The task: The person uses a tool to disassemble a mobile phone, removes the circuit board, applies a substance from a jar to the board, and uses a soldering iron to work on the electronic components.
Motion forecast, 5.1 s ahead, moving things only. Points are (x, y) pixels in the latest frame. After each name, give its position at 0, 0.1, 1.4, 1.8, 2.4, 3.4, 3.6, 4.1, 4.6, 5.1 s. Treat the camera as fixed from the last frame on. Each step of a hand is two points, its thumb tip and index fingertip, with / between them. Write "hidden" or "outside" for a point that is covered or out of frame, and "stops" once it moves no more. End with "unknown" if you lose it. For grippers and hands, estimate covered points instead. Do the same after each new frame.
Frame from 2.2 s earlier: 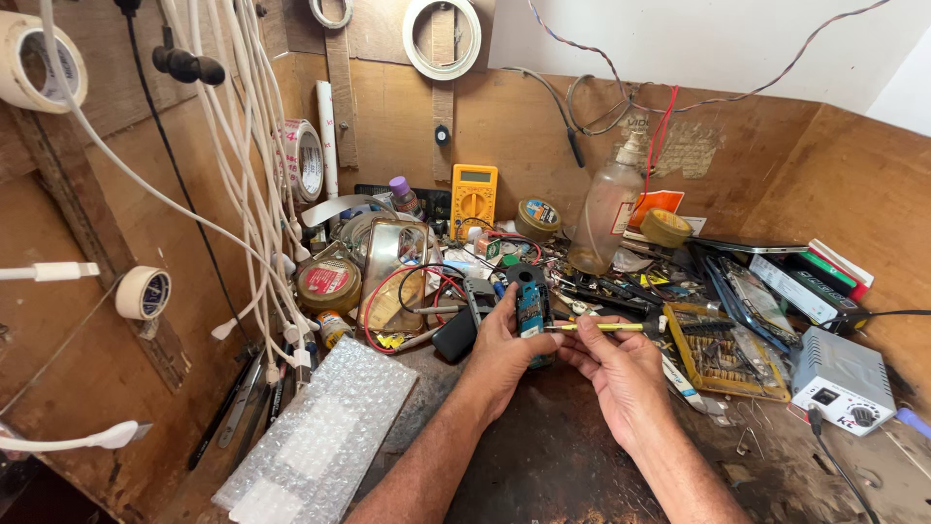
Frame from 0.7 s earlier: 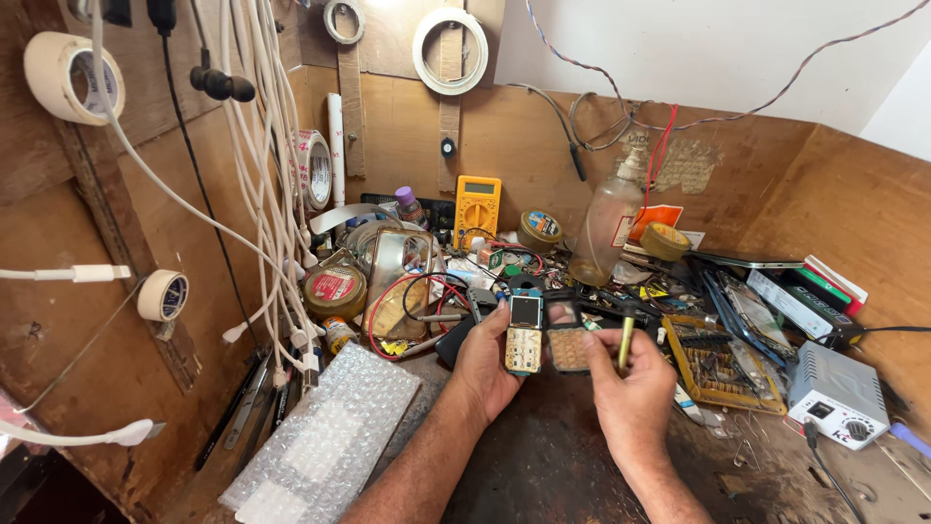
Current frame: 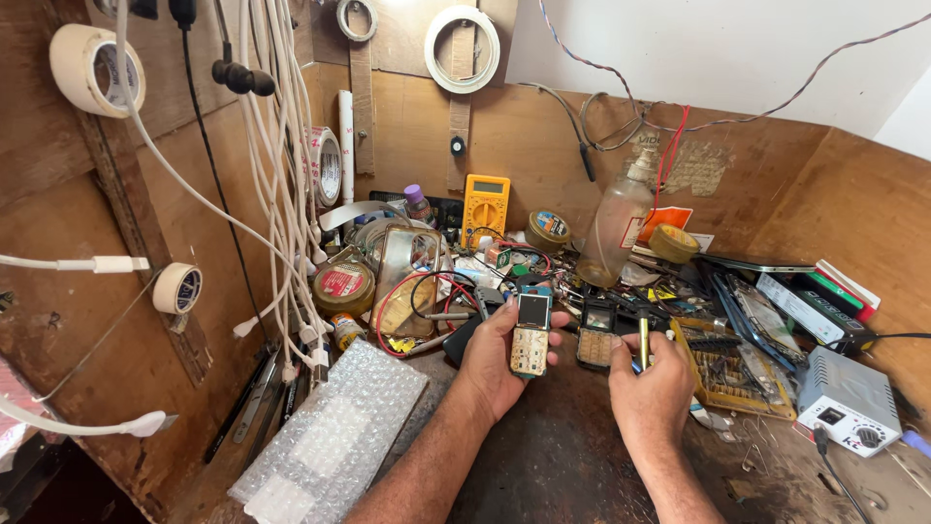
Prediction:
teal phone circuit board with screen: (531, 333) (534, 332) (547, 339) (546, 343) (555, 348) (554, 354) stops
yellow-green screwdriver with black cap: (643, 344) (645, 342) (641, 330) (655, 316) (627, 320) (618, 328) (614, 327) stops
left hand: (509, 298)/(545, 290) (514, 299)/(550, 295) (556, 318)/(558, 311) (554, 323)/(560, 295) (545, 319)/(563, 294) (550, 324)/(570, 299) (550, 324)/(569, 299) (549, 324)/(569, 299) (551, 328)/(568, 301) (554, 330)/(570, 304)
right hand: (618, 343)/(628, 349) (615, 337)/(624, 343) (620, 308)/(612, 340) (645, 307)/(621, 318) (607, 317)/(607, 312) (591, 324)/(592, 319) (591, 323)/(590, 321) (590, 324)/(590, 320) (584, 326)/(583, 321) (579, 327)/(580, 325)

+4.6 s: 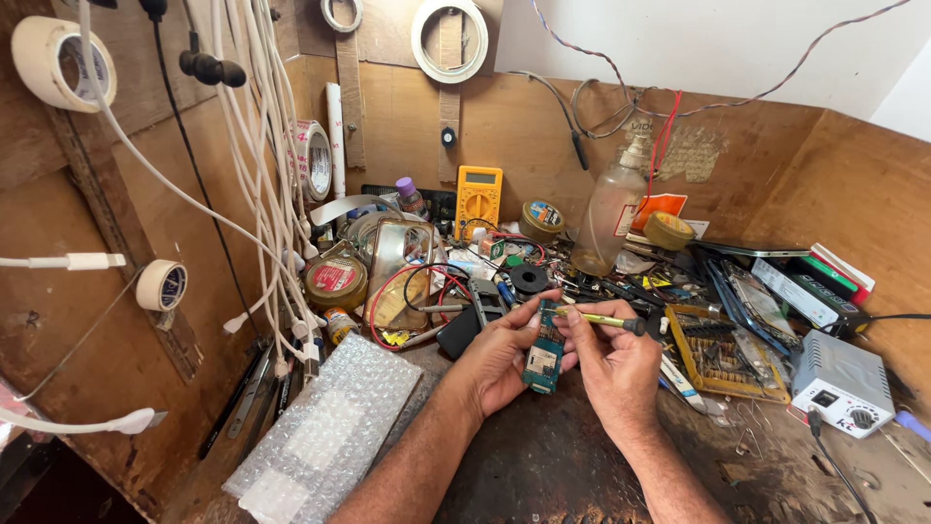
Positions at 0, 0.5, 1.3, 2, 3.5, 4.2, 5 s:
teal phone circuit board with screen: (545, 346) (545, 349) (559, 315) (554, 316) (576, 313) (541, 291) (554, 347)
yellow-green screwdriver with black cap: (602, 320) (596, 320) (647, 311) (615, 309) (653, 324) (630, 327) (603, 317)
left hand: (541, 319)/(558, 292) (544, 321)/(560, 295) (571, 339)/(548, 269) (569, 340)/(555, 293) (572, 336)/(553, 296) (542, 314)/(521, 288) (543, 360)/(539, 332)
right hand: (573, 317)/(572, 311) (568, 318)/(569, 315) (649, 299)/(636, 301) (611, 303)/(598, 307) (622, 311)/(620, 327) (601, 321)/(606, 327) (598, 325)/(598, 298)

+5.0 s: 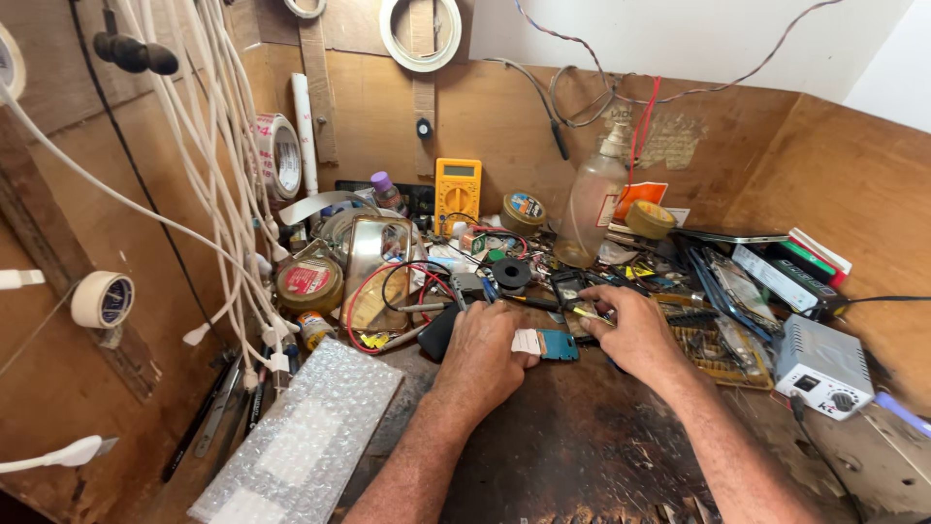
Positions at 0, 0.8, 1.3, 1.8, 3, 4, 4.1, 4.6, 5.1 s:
teal phone circuit board with screen: (541, 345) (558, 359) stops
yellow-green screwdriver with black cap: (591, 313) (598, 344) (598, 344) (598, 344) hidden (595, 328) (614, 317) (641, 332) (606, 327)
left hand: (530, 360)/(526, 332) (709, 379)/(755, 331) (800, 400)/(832, 346) (795, 402)/(822, 329) (670, 319)/(668, 316) (549, 378)/(545, 336) (552, 376)/(544, 341) (546, 320)/(549, 317) (521, 287)/(534, 264)
right hand: (585, 322)/(585, 295) (763, 351)/(752, 315) (866, 400)/(859, 376) (849, 395)/(848, 385) (682, 320)/(678, 298) (610, 346)/(602, 321) (626, 335)/(623, 317) (628, 327)/(635, 313) (590, 325)/(594, 300)

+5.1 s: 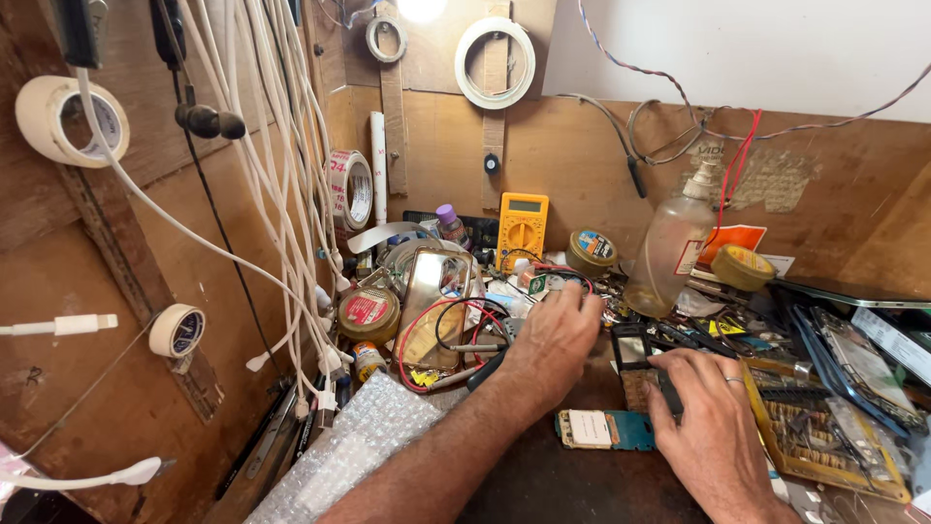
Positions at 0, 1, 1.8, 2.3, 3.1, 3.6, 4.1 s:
yellow-green screwdriver with black cap: (669, 392) (749, 404) stops
thin black and orange pointed tool: hidden (640, 362) (672, 357) (650, 350) (635, 374) (711, 400) (883, 412)
round amber flux jar: (370, 320) (370, 320) (370, 320) (406, 318) (479, 314) (622, 353) (630, 362)
round jar lid with red label: (368, 309) (368, 309) (368, 309) (406, 304) (482, 294) (626, 334) (634, 344)
left hand: (576, 336)/(591, 314) (629, 349)/(622, 305) (594, 426)/(572, 364) (407, 315)/(349, 289) (511, 330)/(481, 268) (663, 373)/(626, 297) (663, 385)/(634, 308)
right hand: (651, 388)/(657, 360) (647, 397)/(650, 339) (666, 378)/(675, 360) (642, 375)/(652, 354) (633, 385)/(647, 363) (705, 367)/(703, 401) (839, 420)/(867, 433)

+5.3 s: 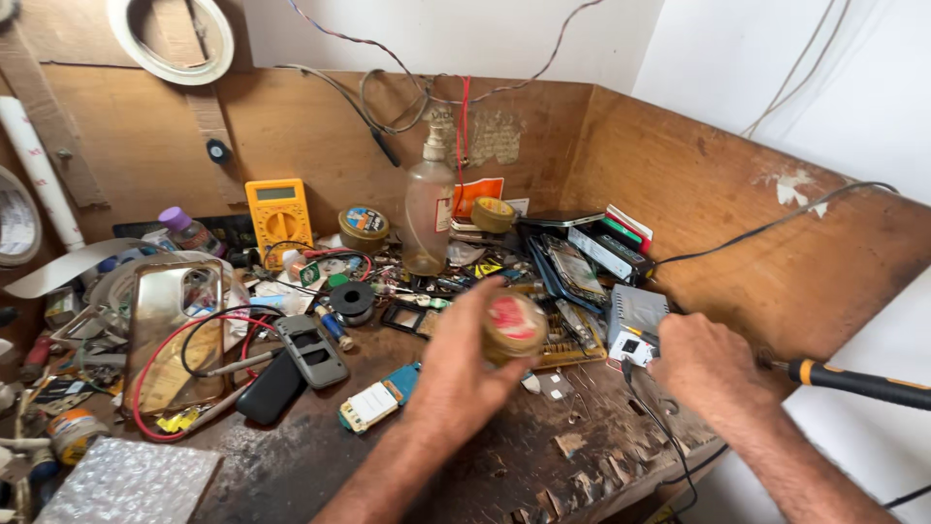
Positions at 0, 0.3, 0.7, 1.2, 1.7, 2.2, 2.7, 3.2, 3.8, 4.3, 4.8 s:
thin black and orange pointed tool: (626, 340) (636, 350) (640, 342) (662, 341) (662, 326) (671, 324) (715, 307) (609, 311) (412, 327) (404, 313) (370, 310)
round amber flux jar: (511, 333) (579, 335) (591, 335) (583, 334) (576, 334) (559, 339) (541, 338) (406, 306) (318, 326) (332, 335) (336, 336)
round jar lid with red label: (514, 319) (583, 322) (593, 322) (585, 321) (578, 321) (562, 328) (544, 325) (409, 290) (324, 314) (341, 323) (346, 326)
left hand: (529, 361)/(494, 278) (594, 365)/(563, 280) (605, 366)/(573, 279) (597, 366)/(565, 280) (589, 365)/(557, 282) (578, 370)/(546, 284) (559, 368)/(527, 283) (438, 325)/(383, 254) (350, 345)/(282, 267) (365, 363)/(314, 288) (366, 366)/(313, 279)
right hand: (653, 366)/(673, 354) (660, 374)/(671, 369) (655, 369)/(668, 368) (668, 364)/(670, 363) (665, 351)/(679, 345) (660, 342)/(685, 347) (692, 327)/(729, 337) (589, 321)/(587, 320) (400, 343)/(411, 323) (386, 331)/(407, 297) (329, 364)/(366, 292)

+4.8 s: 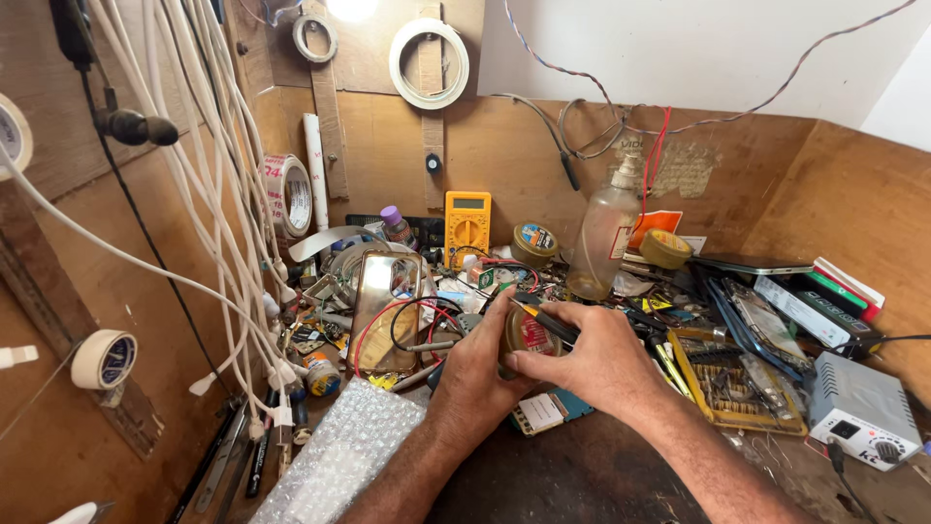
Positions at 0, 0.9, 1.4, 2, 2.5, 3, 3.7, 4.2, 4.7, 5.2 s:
thin black and orange pointed tool: (553, 323) (609, 304) (584, 335) (574, 344) (547, 332) (545, 339) (553, 374) (546, 390) (513, 382) (494, 374)
round amber flux jar: (528, 341) (503, 313) (510, 318) (525, 330) (518, 329) (514, 324) (507, 321) (512, 322) (512, 325) (505, 320)
round jar lid with red label: (534, 333) (595, 328) hidden hidden hidden hidden (596, 335) stops
left hand: (541, 376)/(508, 286) (528, 344)/(490, 278) (520, 350)/(497, 281) (536, 365)/(509, 289) (530, 363)/(499, 286) (526, 357)/(492, 284) (521, 351)/(493, 282) (515, 353)/(500, 289) (512, 358)/(499, 288) (502, 357)/(490, 282)
right hand: (513, 365)/(548, 306) (584, 337)/(614, 290) (578, 347)/(576, 322) (564, 354)/(566, 329) (543, 343)/(547, 321) (530, 348)/(531, 325) (531, 374)/(538, 349) (527, 385)/(535, 366) (512, 381)/(509, 382) (504, 373)/(490, 385)

